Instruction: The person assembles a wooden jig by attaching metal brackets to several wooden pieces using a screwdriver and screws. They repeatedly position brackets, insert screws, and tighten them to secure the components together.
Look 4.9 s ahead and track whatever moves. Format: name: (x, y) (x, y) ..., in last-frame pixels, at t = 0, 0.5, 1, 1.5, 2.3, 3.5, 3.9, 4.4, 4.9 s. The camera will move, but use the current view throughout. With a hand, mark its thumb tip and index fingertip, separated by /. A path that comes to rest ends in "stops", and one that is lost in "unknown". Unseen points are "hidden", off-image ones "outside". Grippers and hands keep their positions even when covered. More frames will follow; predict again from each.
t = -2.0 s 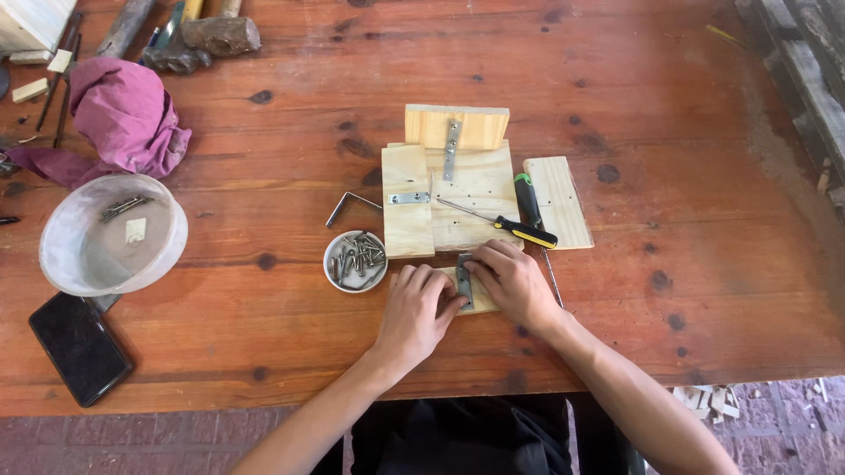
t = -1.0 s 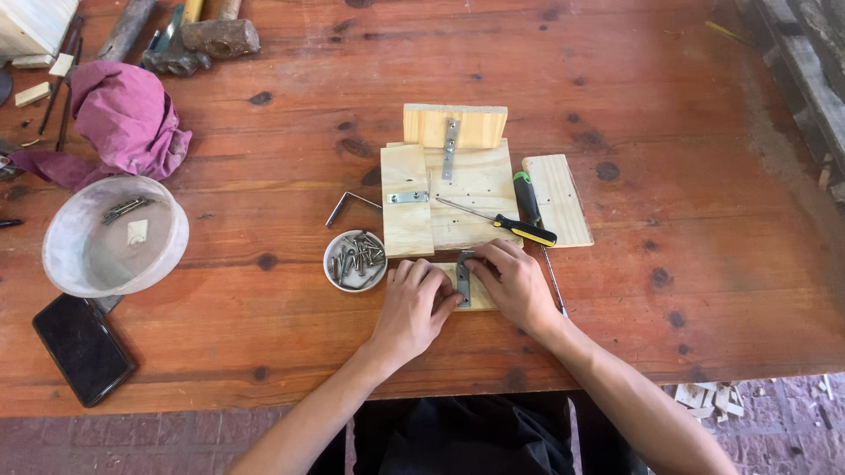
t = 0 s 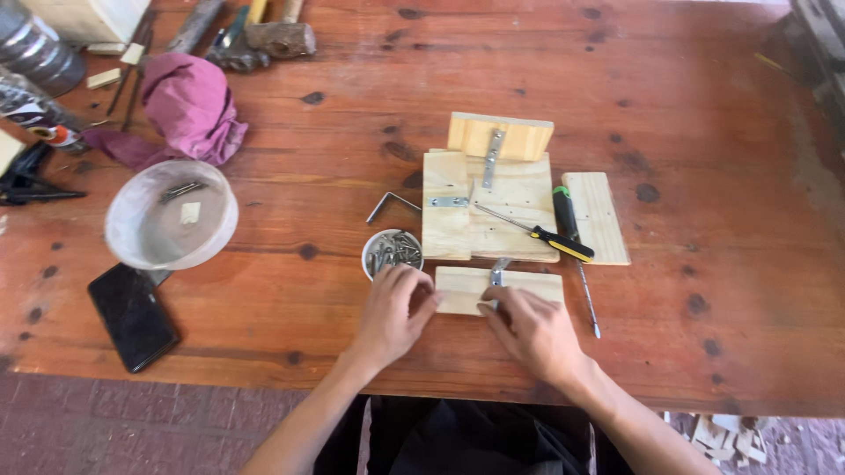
black and yellow screwdriver: (543, 235) (543, 235) (543, 235) (543, 235) (604, 238) (533, 274) (537, 270) (524, 269) (518, 285)
metal screw: hidden hidden hidden (463, 300) (501, 300) stops
left hand: (445, 300)/(432, 298) (381, 265)/(376, 259) (396, 284)/(396, 263) (461, 305)/(465, 296) (497, 309)/(500, 302) (492, 296)/(502, 280) (566, 289)/(556, 252) (542, 278)/(557, 239) (518, 256)/(548, 261)
right hand: (484, 304)/(486, 293) (409, 272)/(415, 264) (419, 269)/(423, 264) (529, 289)/(534, 286) (607, 222)/(618, 203) (527, 286)/(522, 259) (510, 286)/(535, 274) (502, 285)/(538, 277) (500, 299)/(520, 282)

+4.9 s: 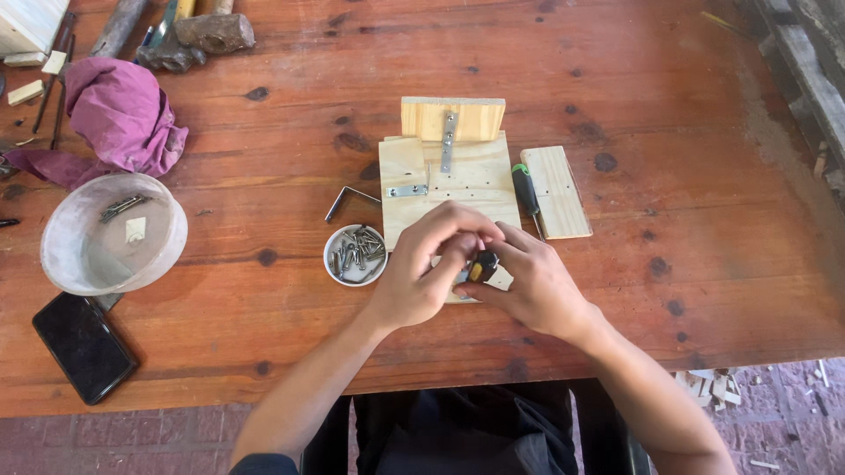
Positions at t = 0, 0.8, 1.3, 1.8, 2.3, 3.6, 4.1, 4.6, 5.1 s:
black and yellow screwdriver: (478, 269) (479, 254) (473, 250) (480, 249) (479, 258) (483, 282) hidden hidden hidden
small pine board: (494, 281) (494, 281) (494, 281) (494, 281) (494, 281) (471, 285) (479, 289) (470, 301) (483, 289)
left hand: (468, 242)/(498, 244) (489, 259)/(485, 231) (483, 257)/(494, 231) (488, 248)/(502, 225) (485, 243)/(503, 245) (458, 324)/(458, 256) (451, 307)/(452, 262) (449, 303)/(451, 279) (454, 303)/(456, 278)
right hand: (460, 286)/(479, 267) (452, 260)/(474, 258) (448, 275)/(475, 258) (465, 276)/(476, 265) (464, 269)/(494, 255) (516, 279)/(499, 271) (501, 260)/(517, 273) (506, 268)/(478, 276) (478, 250)/(493, 262)

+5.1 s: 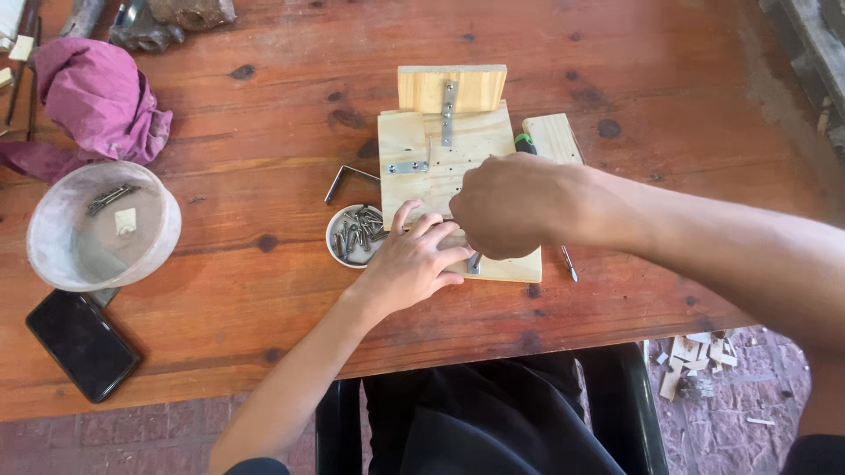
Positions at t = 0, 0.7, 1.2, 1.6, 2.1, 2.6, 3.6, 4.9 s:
black and yellow screwdriver: hidden (562, 179) (510, 196) (503, 196) (501, 196) (511, 188) (530, 215) (508, 203)
metal screw: hidden hidden hidden hidden hidden (366, 218) (467, 237) (472, 233)
left hand: (459, 279)/(461, 255) (460, 283)/(457, 239) (389, 218)/(386, 214) (353, 227)/(352, 222) (363, 231)/(362, 220) (361, 224)/(362, 217) (461, 247)/(464, 231) (497, 234)/(478, 205)
right hand: (486, 222)/(501, 234) (570, 190)/(587, 188) (513, 213)/(524, 199) (505, 220)/(518, 196) (504, 218)/(513, 195) (520, 212)/(532, 182) (535, 195)/(556, 176) (489, 216)/(510, 178)

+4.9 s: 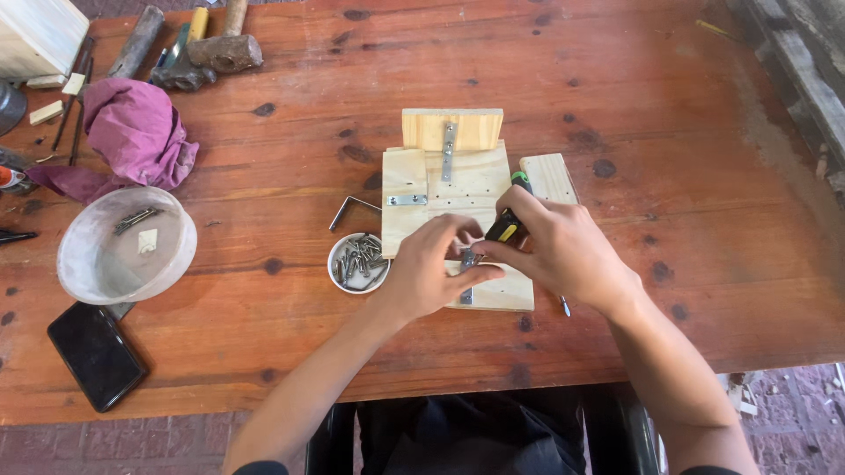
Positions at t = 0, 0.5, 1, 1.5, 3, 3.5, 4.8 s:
black and yellow screwdriver: (499, 236) (488, 247) (485, 239) (480, 248) (491, 247) (490, 253) (490, 241)
left hand: (490, 266)/(474, 237) (486, 266)/(486, 248) (467, 250)/(477, 234) (489, 292)/(468, 219) (492, 235)/(515, 234) (495, 240)/(503, 241) (505, 238)/(503, 220)
right hand: (482, 248)/(501, 213) (517, 254)/(484, 227) (479, 253)/(469, 207) (451, 263)/(488, 234) (474, 260)/(480, 240) (465, 252)/(487, 245) (458, 244)/(489, 247)

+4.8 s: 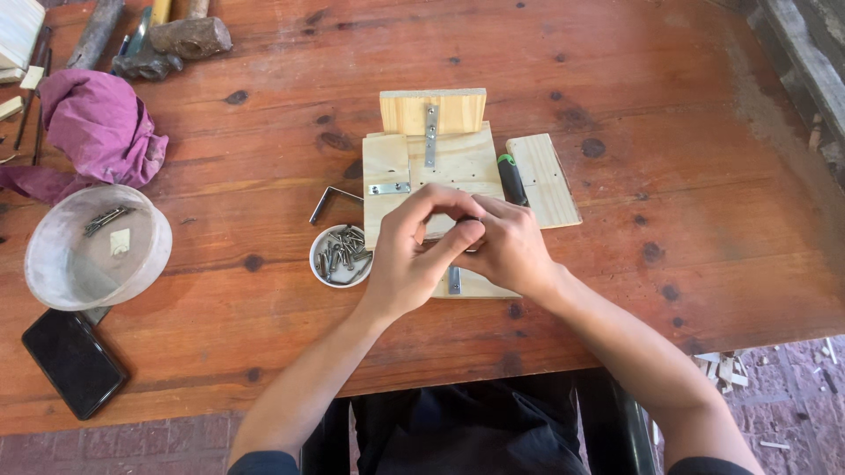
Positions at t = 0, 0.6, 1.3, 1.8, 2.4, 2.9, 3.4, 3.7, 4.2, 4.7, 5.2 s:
black and yellow screwdriver: (469, 231) (458, 245) hidden hidden (463, 275) (498, 236) (510, 243) (520, 250) (523, 252) (516, 255) (518, 258)
small pine board: (465, 281) (465, 281) (435, 281) (445, 279) (452, 275) (469, 231) (469, 243) (470, 241) (470, 239) (467, 246) (468, 246)
metal L-bracket: (454, 278) (454, 278) (449, 287) (449, 278) (447, 275) (458, 237) (462, 243) stops
metal screw: (454, 289) (454, 289) (449, 289) (451, 290) (455, 292) (477, 249) (478, 252) stops
metal screw: hidden hidden hidden hidden (447, 271) (458, 234) (461, 242) stops
left hand: (481, 228)/(479, 209) (437, 218)/(454, 203) (432, 303)/(427, 250) (430, 303)/(423, 256) (441, 321)/(417, 269) (476, 281)/(437, 232) (473, 281)/(441, 227) (472, 280)/(442, 231) (475, 281)/(444, 230) stops
right hand: (437, 234)/(470, 237) (426, 266)/(463, 249) (478, 258)/(433, 256) (435, 241)/(459, 245) (518, 274)/(502, 277) (582, 230)/(536, 228) (586, 225)/(531, 227) (593, 249)/(536, 235) (539, 265)/(559, 264) (556, 250)/(545, 255) (539, 275)/(540, 265)

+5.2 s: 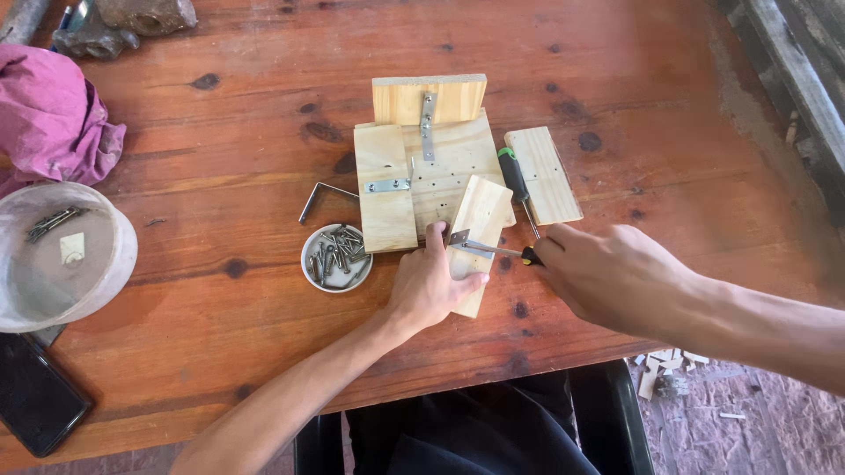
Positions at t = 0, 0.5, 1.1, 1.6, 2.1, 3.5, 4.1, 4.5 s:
black and yellow screwdriver: (529, 256) (540, 253) (528, 238) (582, 243) (553, 312) (700, 348) stops
small pine board: (474, 244) (475, 243) (474, 243) (473, 242) (458, 231) (524, 233) (553, 220) (577, 207)
metal L-bracket: (469, 243) (469, 242) (467, 243) (467, 242) (439, 231) (517, 224) (548, 212) (578, 198)
small pine board: (544, 175) (544, 175) (544, 175) (544, 175) (544, 175) (560, 175) (605, 200) (647, 218)
metal screw: (487, 255) (487, 252) (486, 251) (485, 251) (468, 235) (536, 226) (567, 213) (591, 201)
metal screw: (467, 244) (468, 244) (466, 244) (466, 242) hidden (514, 225) (546, 214) hidden
left hand: (486, 277)/(446, 229) (485, 276)/(446, 229) (480, 273)/(450, 236) (484, 276)/(443, 230) (447, 238)/(429, 221) (521, 261)/(489, 223) (552, 249)/(519, 213) (579, 245)/(546, 209)
right hand: (554, 274)/(554, 264) (566, 254)/(562, 249) (538, 247)/(555, 242) (570, 255)/(582, 248) (534, 313)/(526, 298) (537, 225)/(578, 181) (584, 242)/(610, 222) (623, 262)/(647, 237)

